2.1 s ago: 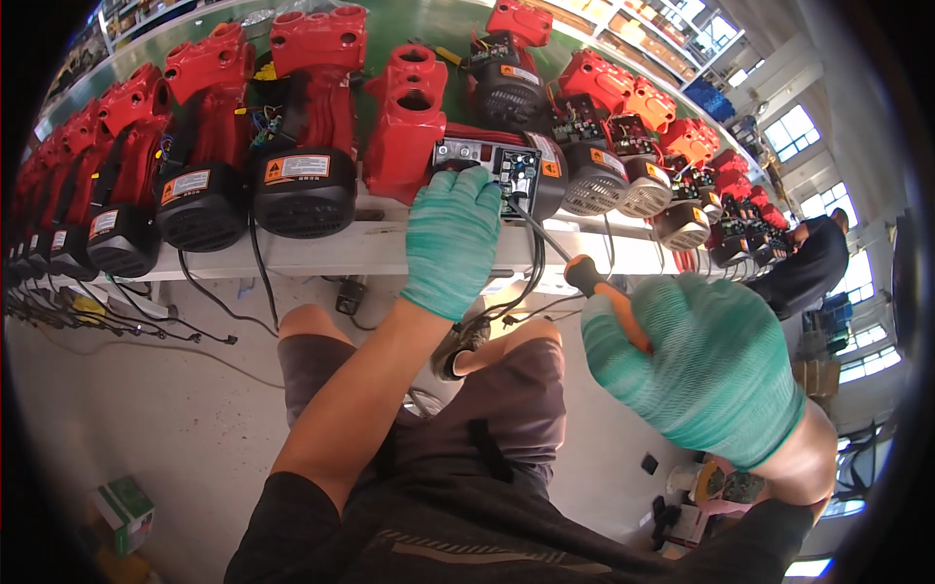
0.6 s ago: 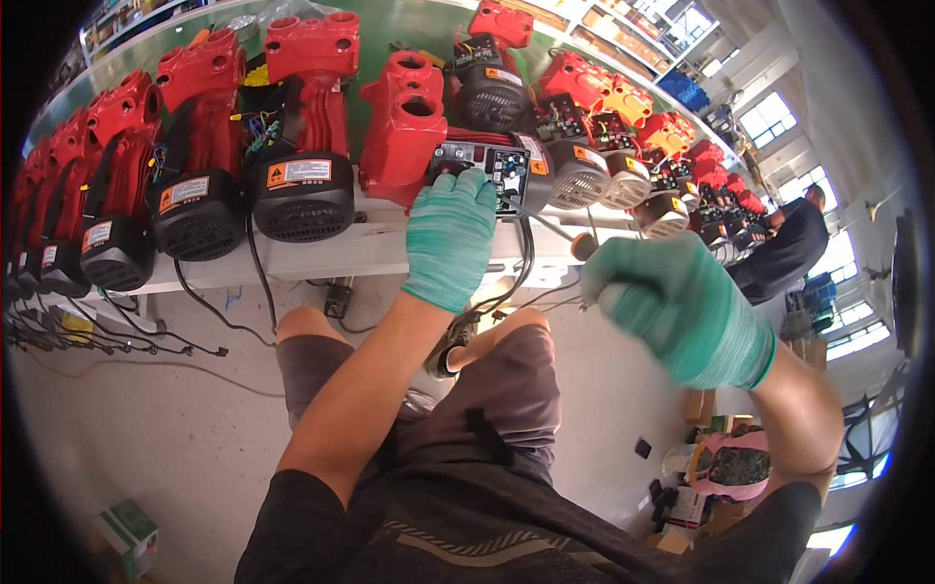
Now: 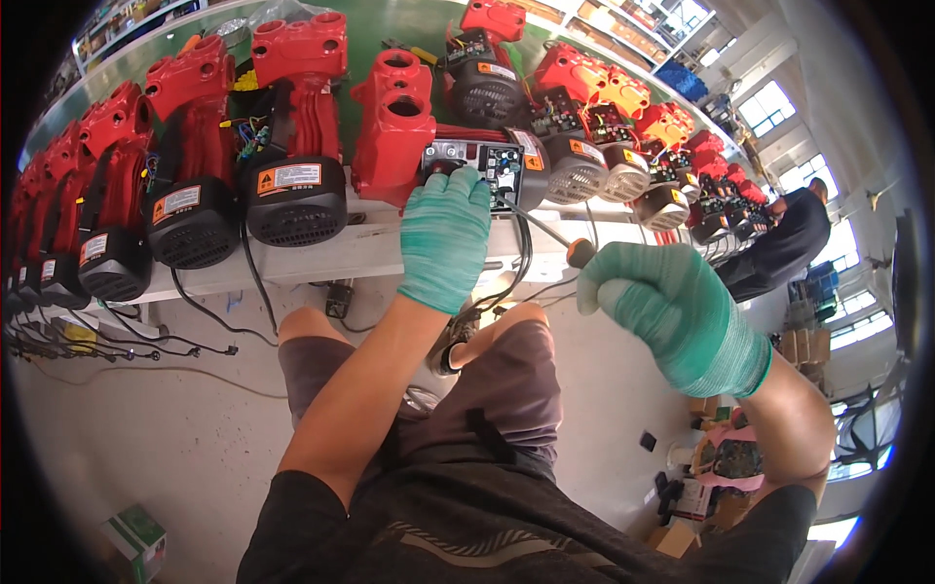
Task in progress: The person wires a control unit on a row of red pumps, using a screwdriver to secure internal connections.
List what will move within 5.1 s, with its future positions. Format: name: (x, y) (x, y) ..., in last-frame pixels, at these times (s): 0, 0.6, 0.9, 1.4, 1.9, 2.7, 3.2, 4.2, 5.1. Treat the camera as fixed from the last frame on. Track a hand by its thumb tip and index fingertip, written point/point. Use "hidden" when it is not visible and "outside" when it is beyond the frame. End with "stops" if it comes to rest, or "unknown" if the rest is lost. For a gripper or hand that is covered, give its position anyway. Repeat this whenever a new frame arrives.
orange and black screwdriver: (579, 253) (581, 253) (586, 245) (618, 330) (631, 328) (601, 213) stops
thin colored lead wires: hidden hidden hidden hidden hidden (445, 194) (445, 194) (436, 208) (432, 211)
left hand: (476, 201)/(477, 189) (475, 199)/(476, 186) (474, 199)/(474, 183) (465, 194)/(467, 184) (457, 194)/(461, 184) (396, 203)/(404, 173) (428, 232)/(426, 208) (425, 246)/(420, 236) (423, 213)/(418, 222)
right hand: (613, 292)/(602, 307) (604, 309)/(592, 304) (609, 272)/(586, 281) (624, 368)/(608, 366) (631, 363)/(618, 356) (601, 238)/(603, 210) (594, 243)/(597, 230) (451, 225)/(454, 221) (430, 242)/(433, 236)

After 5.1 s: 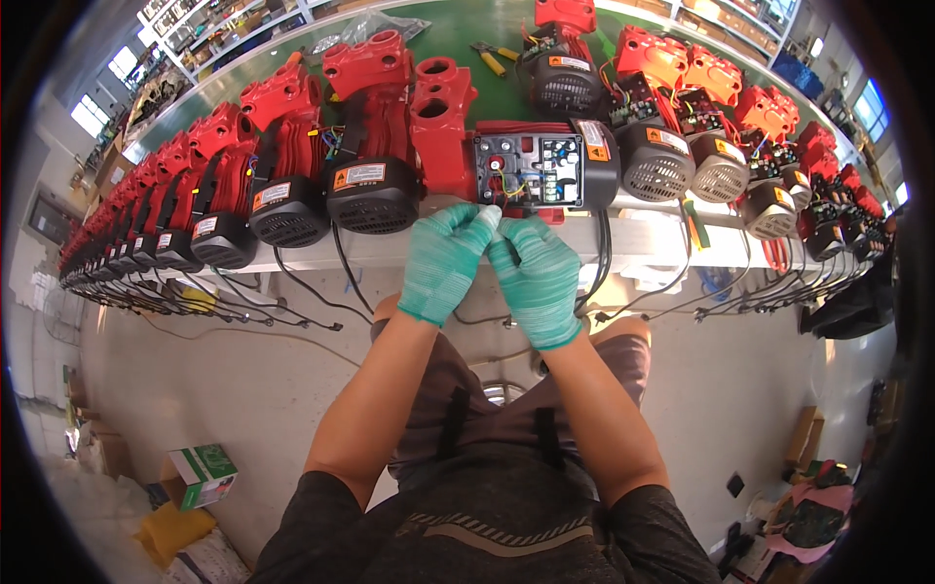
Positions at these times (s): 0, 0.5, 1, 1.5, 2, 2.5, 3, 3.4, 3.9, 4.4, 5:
thin colored lead wires: (500, 206) (495, 205) (491, 203) (493, 207) (493, 208) (499, 200) (517, 203) (517, 197) (528, 183) stops
left hand: (492, 208)/(493, 217) (486, 208)/(489, 221) (478, 212)/(476, 223) (476, 226)/(478, 219) (477, 233)/(481, 221) (492, 238)/(494, 223) (522, 215)/(527, 213) (514, 219)/(520, 220) (508, 217)/(515, 190) (522, 206)/(524, 188) (520, 208)/(525, 193)
right hand: (498, 236)/(500, 229) (506, 213)/(492, 232) (502, 210)/(493, 226) (506, 237)/(502, 222) (507, 241)/(503, 224) (516, 215)/(513, 195) (539, 235)/(540, 203) (536, 225)/(530, 202) (539, 211)/(536, 197) (547, 213)/(539, 194) (548, 212)/(546, 197)

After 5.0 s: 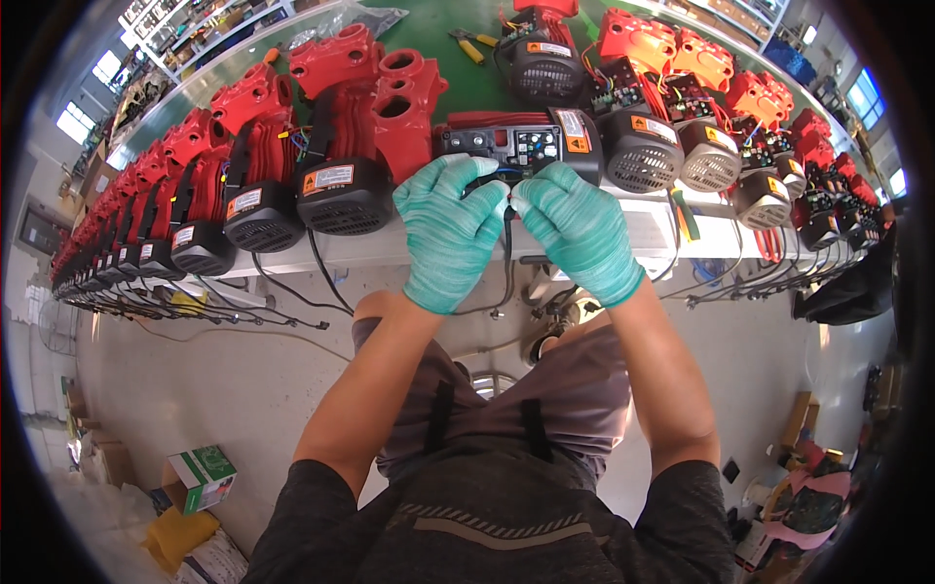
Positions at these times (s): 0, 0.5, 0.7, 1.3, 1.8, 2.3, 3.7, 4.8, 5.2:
orange and black screwdriver: (678, 197) (678, 197) (678, 197) (678, 197) (676, 199) (754, 270) (625, 272) (612, 281) (582, 275)
right hand: (525, 207)/(522, 192) (528, 201)/(529, 197) (525, 200)/(527, 195) (568, 196)/(571, 188) (684, 225)/(696, 222) (774, 291)/(782, 282) (684, 326)/(730, 309) (658, 350)/(709, 326) (611, 334)/(656, 311)

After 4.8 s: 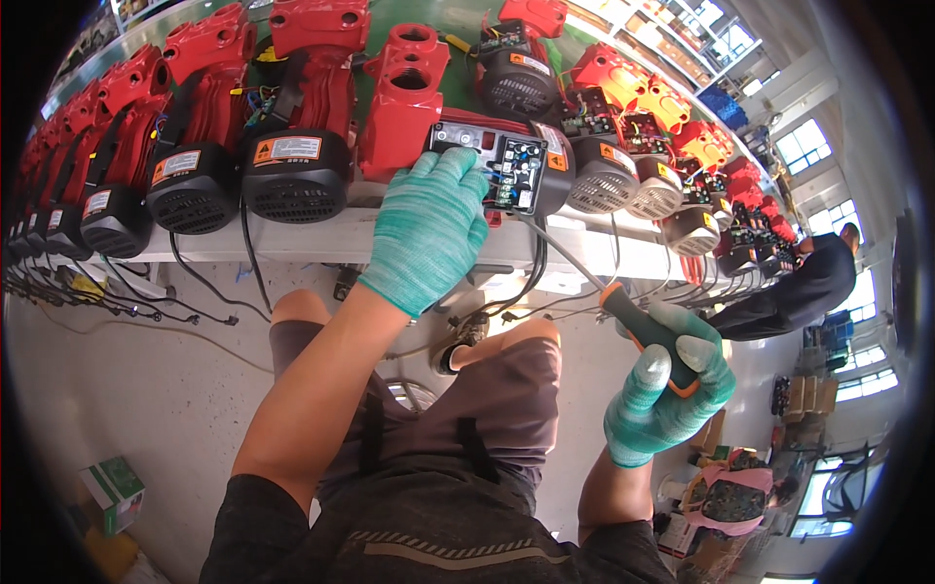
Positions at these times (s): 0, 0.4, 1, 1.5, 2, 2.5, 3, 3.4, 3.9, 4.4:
orange and black screwdriver: (612, 296) (601, 290) (599, 282) (610, 284) (609, 286) (596, 274) (598, 284) (614, 294) (619, 304) (617, 307)
left hand: (469, 207)/(475, 186) (467, 205)/(473, 186) (463, 203)/(469, 188) (464, 205)/(472, 188) (464, 205)/(472, 189) (466, 201)/(472, 185) (468, 202)/(471, 177) (466, 203)/(468, 178) (458, 192)/(459, 172) (452, 192)/(457, 176)
right hand: (649, 358)/(689, 337) (609, 345)/(660, 324) (587, 336)/(641, 319) (607, 335)/(660, 325) (607, 335)/(665, 322) (579, 335)/(614, 304) (580, 364)/(629, 308) (613, 359)/(641, 314) (580, 368)/(623, 320) (601, 359)/(618, 326)

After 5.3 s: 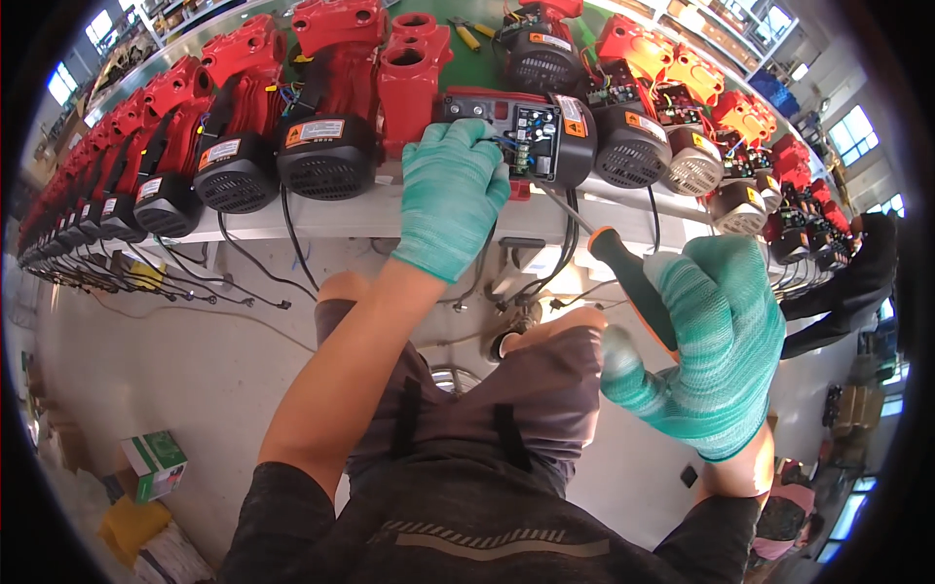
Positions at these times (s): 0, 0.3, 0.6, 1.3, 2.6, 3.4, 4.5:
right hand: (624, 318)/(659, 277) (630, 294)/(672, 256) (624, 306)/(662, 264) (617, 317)/(651, 254) (626, 315)/(646, 270) (614, 314)/(654, 276) (620, 311)/(654, 271)

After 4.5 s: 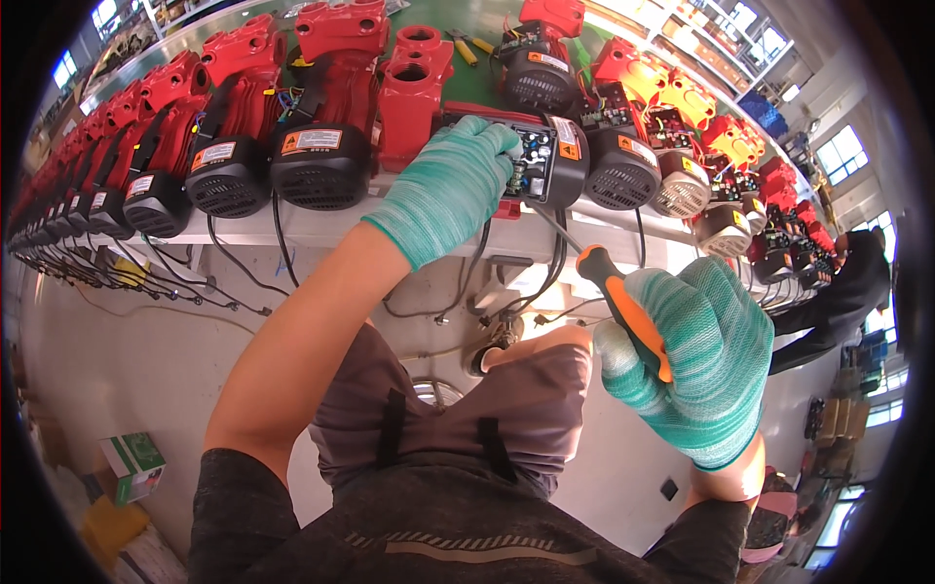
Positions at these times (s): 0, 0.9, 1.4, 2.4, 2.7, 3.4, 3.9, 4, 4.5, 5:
orange and black screwdriver: (593, 263) (591, 263) (632, 275) (555, 291) (532, 306) hidden hidden hidden (557, 245) (551, 310)
left hand: (491, 181)/(492, 174) (487, 189)/(493, 174) (484, 187)/(490, 174) (483, 198)/(494, 180) (482, 207)/(493, 187) (478, 202)/(492, 184) stops
right hand: (609, 332)/(644, 294) (596, 334)/(638, 296) (653, 338)/(690, 300) (508, 201)/(513, 202) (511, 198)/(500, 217) (502, 208)/(510, 208) (528, 220)/(518, 191) (528, 217)/(517, 195) (513, 207)/(525, 203) (503, 195)/(501, 231)

